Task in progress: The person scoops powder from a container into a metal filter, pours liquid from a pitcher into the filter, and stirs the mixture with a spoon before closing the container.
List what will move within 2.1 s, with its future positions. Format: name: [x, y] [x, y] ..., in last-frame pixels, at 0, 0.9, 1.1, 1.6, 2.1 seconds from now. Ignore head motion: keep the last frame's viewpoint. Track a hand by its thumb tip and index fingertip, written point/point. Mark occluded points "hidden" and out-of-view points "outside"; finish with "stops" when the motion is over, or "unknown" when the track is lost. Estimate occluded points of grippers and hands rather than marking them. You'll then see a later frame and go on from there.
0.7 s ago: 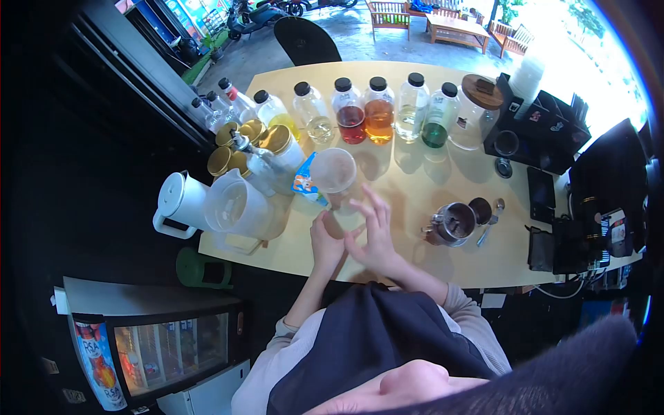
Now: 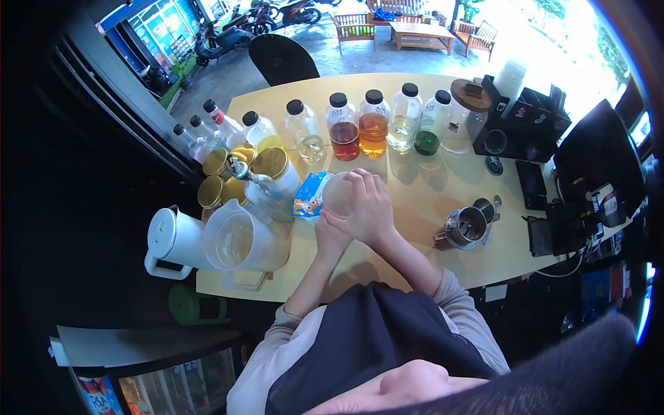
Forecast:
translucent plastic powder container with lid: [340, 196] [362, 260] [363, 262] [367, 267] [373, 289]
left hand: [359, 214]/[344, 194] [375, 277]/[367, 237] [379, 280]/[368, 238] [379, 286]/[370, 244] [377, 300]/[377, 256]
right hand: [328, 209]/[349, 171] [361, 284]/[353, 241] [364, 280]/[357, 240] [368, 287]/[365, 243] [391, 309]/[352, 286]

